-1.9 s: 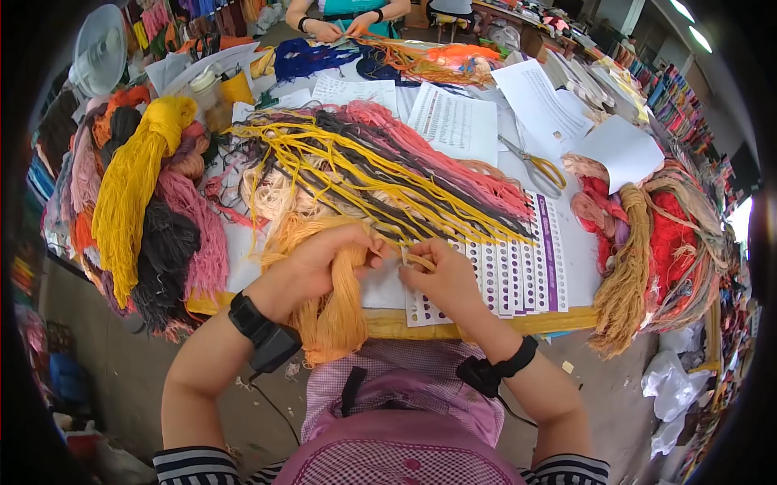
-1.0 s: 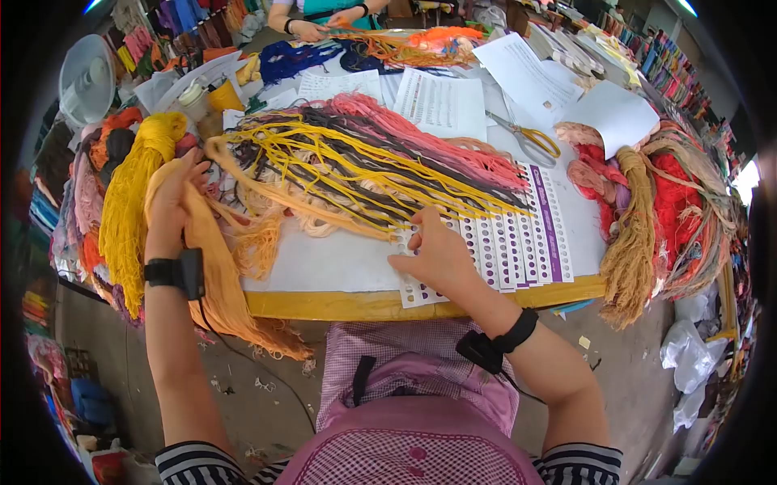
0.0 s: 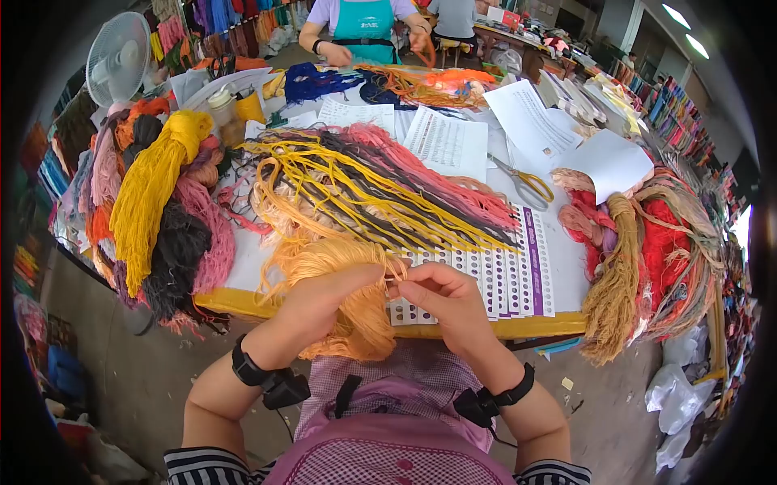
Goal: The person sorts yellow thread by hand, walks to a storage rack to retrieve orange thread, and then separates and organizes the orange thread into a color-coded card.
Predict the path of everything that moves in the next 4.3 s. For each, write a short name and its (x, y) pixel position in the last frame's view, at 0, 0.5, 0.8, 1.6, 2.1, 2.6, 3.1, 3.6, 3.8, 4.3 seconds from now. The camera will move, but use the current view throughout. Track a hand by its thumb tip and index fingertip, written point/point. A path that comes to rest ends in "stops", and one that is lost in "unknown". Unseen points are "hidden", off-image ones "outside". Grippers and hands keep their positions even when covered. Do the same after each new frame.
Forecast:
light orange thread skein: (352, 285) (349, 287) (350, 289) (344, 288) (343, 287) (345, 285) (364, 298) (275, 305) (236, 316) (156, 344)
light orange thread strand: hidden hidden hidden hidden hidden hidden (420, 276) (445, 275) (524, 280) (618, 367)
left hand: (364, 272)/(383, 264) (375, 279)/(390, 267) (356, 245)/(391, 248) (366, 270)/(387, 263) (371, 276)/(386, 263) (370, 274)/(384, 263) (379, 267)/(405, 264) (216, 217)/(213, 228) (131, 253)/(131, 260) (95, 290)/(99, 278)
right hand: (406, 287)/(400, 282) (399, 285)/(396, 282) (419, 263)/(406, 264) (394, 285)/(388, 278) (394, 283)/(390, 280) (401, 284)/(398, 281) (402, 285)/(398, 286) (503, 290)/(501, 297) (605, 277)/(604, 280) (695, 286)/(710, 274)

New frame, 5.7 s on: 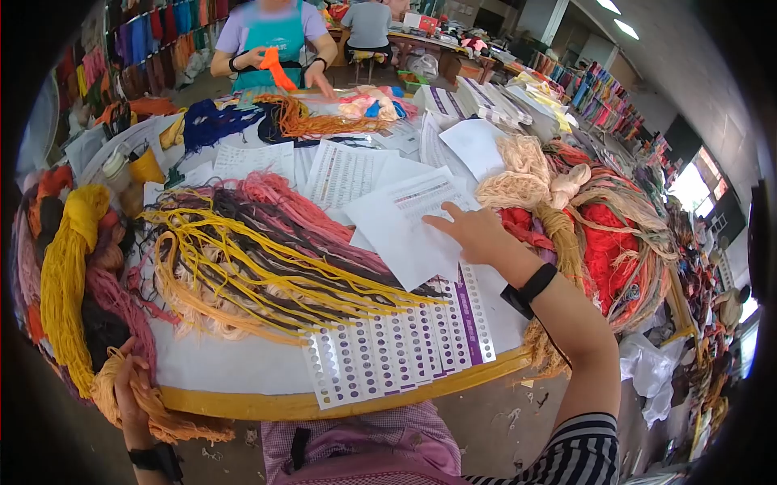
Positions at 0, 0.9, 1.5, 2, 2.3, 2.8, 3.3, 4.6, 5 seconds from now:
light orange thread skein: (146, 403) (135, 393) (135, 390) (135, 390) (132, 389) (133, 387) (135, 389) (153, 410) (182, 410)
loose printed paper sheets: (413, 224) (423, 156) (404, 172) (454, 148) (422, 156) (407, 152) (411, 165) stops
yellow-handled scissors: (432, 210) (432, 210) (432, 210) (432, 210) (432, 210) (432, 210) (471, 236) (448, 191) (448, 191)
light orange thread strand: hidden hidden hidden hidden hidden hidden hidden (559, 302) (472, 404)
left hand: (127, 357)/(131, 340) (125, 356)/(130, 341) (124, 356)/(130, 341) (123, 355)/(130, 341) (123, 354)/(130, 342) (124, 353)/(130, 342) (123, 353)/(130, 341) (127, 358)/(131, 339) (170, 356)/(181, 353)
right hand: (466, 243)/(431, 222) (470, 194)/(469, 183) (450, 206)/(437, 188) (473, 194)/(474, 179) (452, 192)/(453, 183) (441, 201)/(456, 183) (479, 242)/(482, 227) (580, 297)/(589, 286) (444, 341)/(445, 346)

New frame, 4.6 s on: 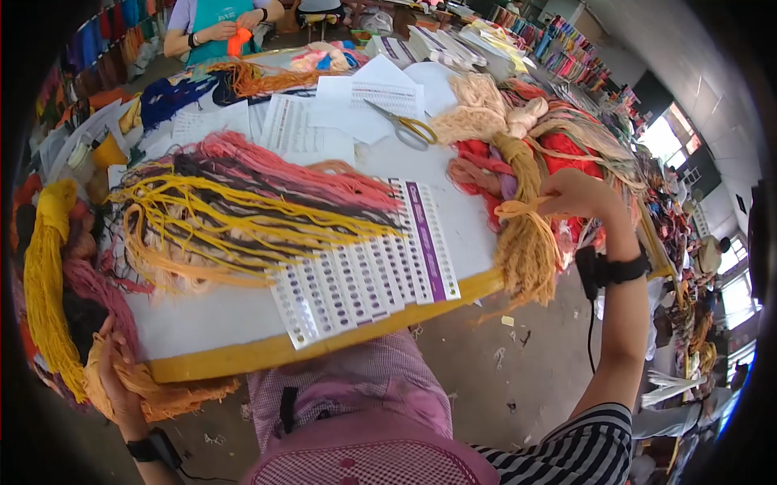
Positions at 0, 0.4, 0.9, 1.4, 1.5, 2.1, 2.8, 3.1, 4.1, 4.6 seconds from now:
light orange thread skein: (140, 388) (158, 367) (243, 332) (243, 323) (236, 334) (227, 340) (159, 350) (132, 313) (222, 350) (240, 342)
light orange thread strand: (522, 216) (453, 302) (399, 291) (444, 312) (417, 308) (272, 275) (197, 254) (176, 250) (190, 260) (190, 260)
left hand: (107, 337)/(110, 318) (140, 308)/(151, 304) (275, 278)/(284, 284) (272, 286)/(291, 295) (267, 293)/(278, 300) (236, 275)/(251, 277) (99, 241)/(104, 238) (84, 222)/(97, 217) (250, 332)/(277, 306) (262, 317)/(287, 295)
right hand: (543, 210)/(552, 201) (404, 249)/(406, 255) (296, 270)/(301, 268) (298, 284)/(308, 275) (299, 279)/(305, 272) (283, 286)/(284, 266) (310, 272)/(320, 251) (284, 299)/(297, 271) (288, 333)/(278, 332) (289, 332)/(284, 326)

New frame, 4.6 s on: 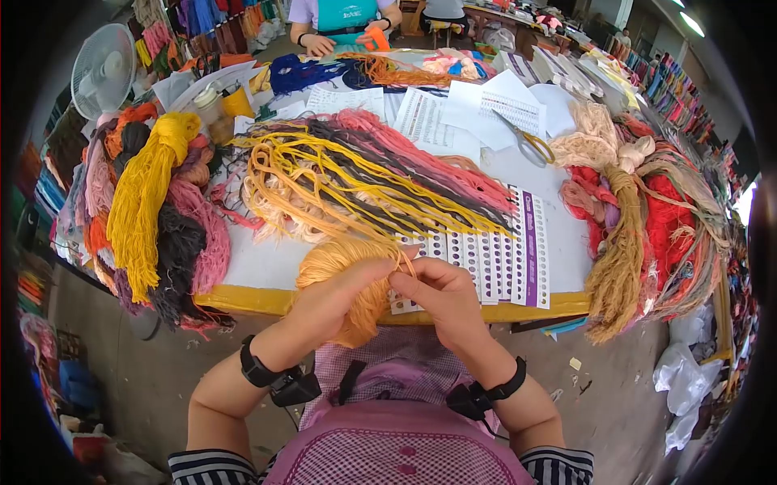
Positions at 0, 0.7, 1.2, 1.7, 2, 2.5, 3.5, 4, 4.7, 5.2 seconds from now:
light orange thread skein: (346, 281) (340, 276) (352, 284) (349, 284) (339, 281) (335, 279) (262, 324) (191, 343) (359, 280) (370, 273)
light orange thread strand: hidden hidden hidden hidden (403, 267) (405, 262) (467, 305) (594, 346) (522, 292) (537, 300)
left hand: (378, 263)/(403, 254) (380, 264)/(394, 252) (375, 255)/(399, 245) (360, 258)/(386, 251) (364, 263)/(387, 261) (373, 274)/(382, 264) (160, 262)/(158, 272) (119, 294)/(138, 266) (411, 239)/(415, 252) (419, 239)/(421, 248)
right hand: (398, 283)/(394, 277) (412, 279)/(406, 271) (412, 264)/(401, 264) (404, 268)/(393, 261) (395, 282)/(389, 277) (403, 274)/(394, 273) (556, 291)/(555, 293) (701, 275)/(698, 279) (424, 247)/(432, 246) (428, 254)/(433, 241)

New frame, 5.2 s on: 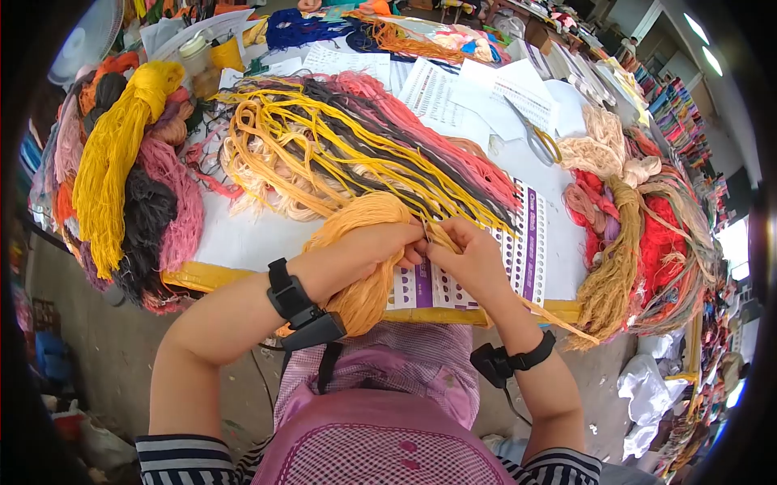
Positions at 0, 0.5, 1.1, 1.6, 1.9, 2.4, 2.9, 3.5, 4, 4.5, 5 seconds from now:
light orange thread skein: (362, 261) (344, 262) (214, 244) (259, 235) (339, 284) (334, 276) (335, 269) (332, 272) (344, 286) stops
light orange thread strand: (540, 312) (415, 218) (334, 212) (333, 209) hidden hidden hidden hidden hidden hidden hidden
left hand: (421, 228)/(421, 239) (401, 213)/(412, 217) (228, 168)/(222, 180) (252, 126)/(304, 151) (371, 224)/(400, 231) (390, 248)/(409, 244) (394, 257)/(408, 241) (385, 248)/(401, 239) (389, 237)/(409, 234) (370, 215)/(403, 222) (385, 242)/(409, 238)
right hand: (431, 248)/(435, 233) (418, 257)/(438, 227) (425, 253)/(445, 226) (401, 258)/(408, 240) (412, 270)/(398, 270) (428, 267)/(413, 270) (417, 275)/(409, 267) (429, 264)/(421, 260) (403, 270)/(391, 256) (431, 250)/(415, 248) (418, 264)/(405, 250)

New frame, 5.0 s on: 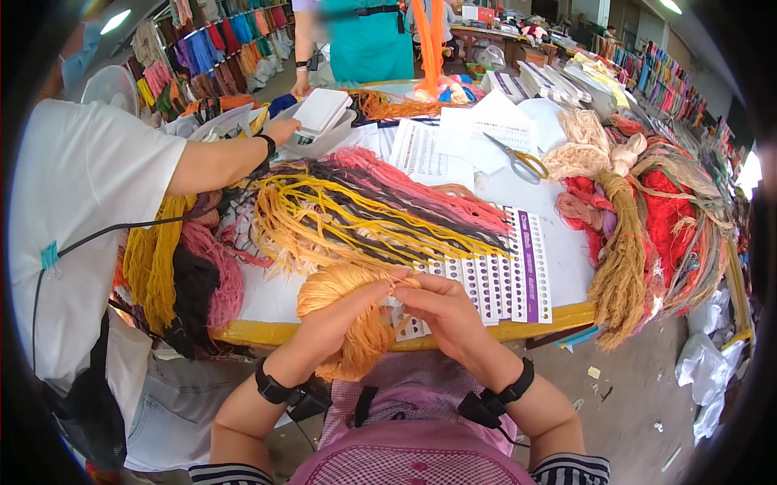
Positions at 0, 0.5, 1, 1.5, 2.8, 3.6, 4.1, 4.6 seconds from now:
light orange thread skein: (352, 315) (287, 324) (252, 353) (296, 316) (374, 305) (262, 305) (270, 285) (323, 309)
light orange thread strand: (404, 283) (406, 325) (540, 343) (598, 309) (433, 265) (355, 259) (350, 242) (350, 242)
left hand: (372, 278)/(397, 274) (249, 247)/(243, 260) (135, 288)/(138, 294) (311, 259)/(329, 249) (410, 255)/(415, 266) (268, 231)/(265, 242) (258, 205)/(280, 205) (326, 251)/(341, 242)
right hand: (402, 291)/(392, 283) (469, 327)/(468, 334) (669, 297)/(671, 302) (609, 262)/(605, 257) (441, 279)/(448, 267) (437, 285)/(453, 260) (423, 290)/(437, 262) (459, 225)/(458, 220)

